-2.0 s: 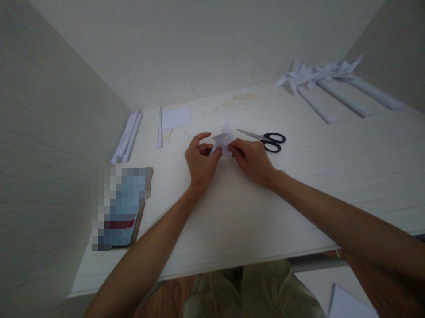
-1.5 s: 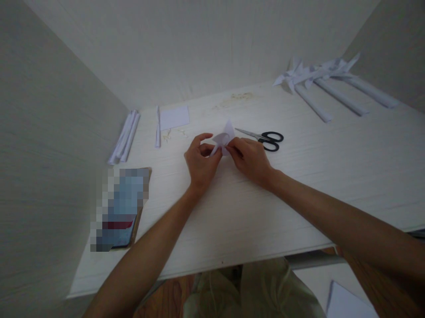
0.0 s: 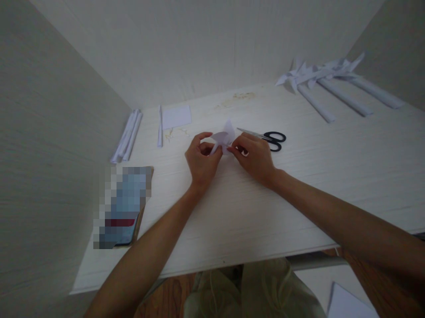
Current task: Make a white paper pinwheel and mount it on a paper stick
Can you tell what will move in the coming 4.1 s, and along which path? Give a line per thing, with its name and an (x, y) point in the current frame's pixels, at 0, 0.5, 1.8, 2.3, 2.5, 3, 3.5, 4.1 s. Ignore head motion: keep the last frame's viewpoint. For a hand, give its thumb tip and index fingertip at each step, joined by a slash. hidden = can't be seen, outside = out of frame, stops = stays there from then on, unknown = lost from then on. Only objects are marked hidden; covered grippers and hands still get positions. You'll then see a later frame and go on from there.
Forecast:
right hand: (228, 147)/(233, 153) (228, 147)/(234, 152) (229, 147)/(228, 153) (229, 145)/(234, 152) (229, 144)/(234, 153) (229, 144)/(234, 154) (232, 139)/(235, 151) (230, 140)/(234, 151)

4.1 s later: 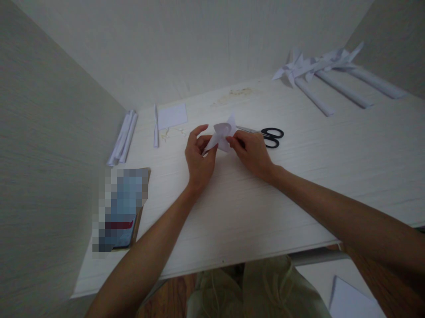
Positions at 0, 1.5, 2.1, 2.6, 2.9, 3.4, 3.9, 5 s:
left hand: (220, 143)/(209, 128) (220, 144)/(207, 134) (219, 144)/(212, 138) (219, 144)/(219, 139) (220, 145)/(221, 139) stops
right hand: (227, 138)/(231, 149) (226, 145)/(229, 150) (221, 148)/(230, 153) (221, 146)/(230, 152) (224, 142)/(232, 153) (223, 143)/(231, 151) (224, 144)/(231, 150) (228, 138)/(233, 147)

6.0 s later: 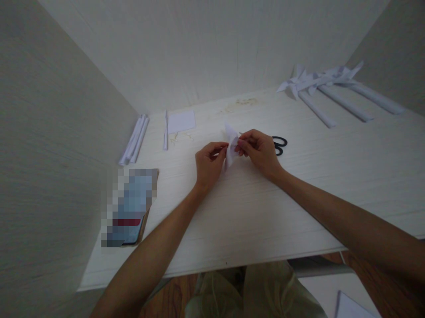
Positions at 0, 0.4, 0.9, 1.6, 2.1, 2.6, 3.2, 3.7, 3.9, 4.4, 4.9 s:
left hand: (227, 149)/(230, 146) (228, 150)/(230, 147) (225, 149)/(228, 146) (224, 152)/(229, 145) (224, 151)/(229, 144) (225, 151)/(231, 146) (224, 152)/(231, 148) (225, 151)/(232, 148) (224, 151)/(231, 147) (224, 153)/(232, 154) (231, 155)/(237, 159)

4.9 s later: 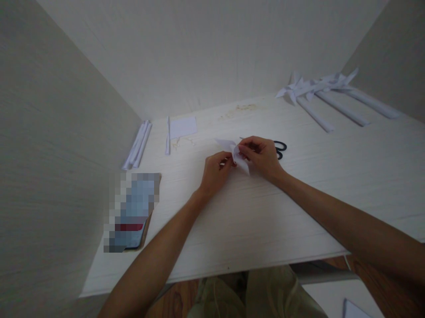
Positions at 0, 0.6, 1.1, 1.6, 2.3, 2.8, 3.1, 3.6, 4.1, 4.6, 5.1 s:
left hand: (232, 159)/(238, 163) (230, 159)/(239, 163) (231, 159)/(238, 166) (233, 160)/(239, 166) (233, 158)/(241, 159) (234, 158)/(239, 161) (236, 160)/(239, 161) (233, 160)/(236, 166) (234, 166)/(231, 175) stops
right hand: (239, 148)/(240, 150) (238, 149)/(242, 150) (238, 150)/(242, 151) (238, 150)/(243, 150) (239, 147)/(240, 149) (239, 147)/(241, 149) (238, 148)/(241, 149) (238, 148)/(239, 150) (238, 150)/(241, 154) (237, 154)/(239, 157) (235, 154)/(241, 159)

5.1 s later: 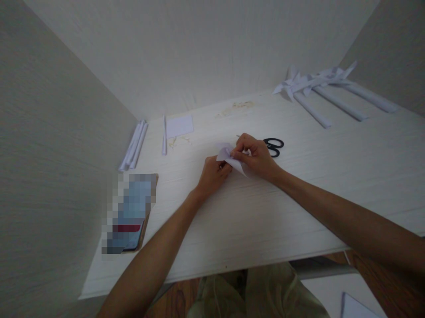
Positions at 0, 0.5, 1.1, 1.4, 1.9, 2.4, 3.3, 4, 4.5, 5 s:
right hand: (231, 153)/(238, 158) (235, 147)/(237, 149) (232, 153)/(236, 155) (231, 152)/(236, 155) (232, 151)/(230, 151) (234, 149)/(234, 152) (229, 155)/(230, 152) (230, 154)/(232, 153) (226, 165)/(229, 151) (228, 163)/(229, 152)

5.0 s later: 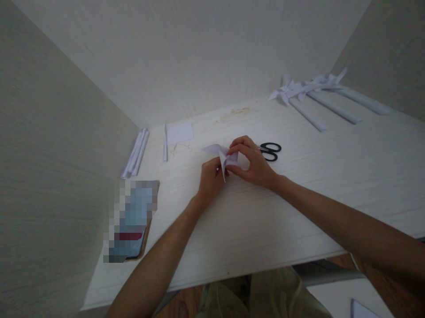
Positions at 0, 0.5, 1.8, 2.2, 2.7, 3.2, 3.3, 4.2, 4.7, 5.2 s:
white paper pinwheel head: (224, 158) (224, 158) (219, 155) (220, 156) (221, 155) (215, 152) (215, 152) (217, 153) (218, 153) (223, 154)
left hand: (224, 167)/(228, 174) (224, 166)/(230, 173) (220, 161)/(226, 164) (221, 162)/(228, 167) (222, 161)/(228, 165) (221, 159)/(221, 157) (221, 159)/(222, 158) (222, 160)/(221, 162) stops
right hand: (228, 168)/(228, 157) (227, 166)/(228, 157) (232, 153)/(230, 136) (227, 160)/(227, 138) (229, 157)/(228, 137) (240, 139)/(238, 132) (237, 143)/(235, 132) (235, 145)/(234, 135) (242, 136)/(238, 136) (248, 131)/(231, 144)

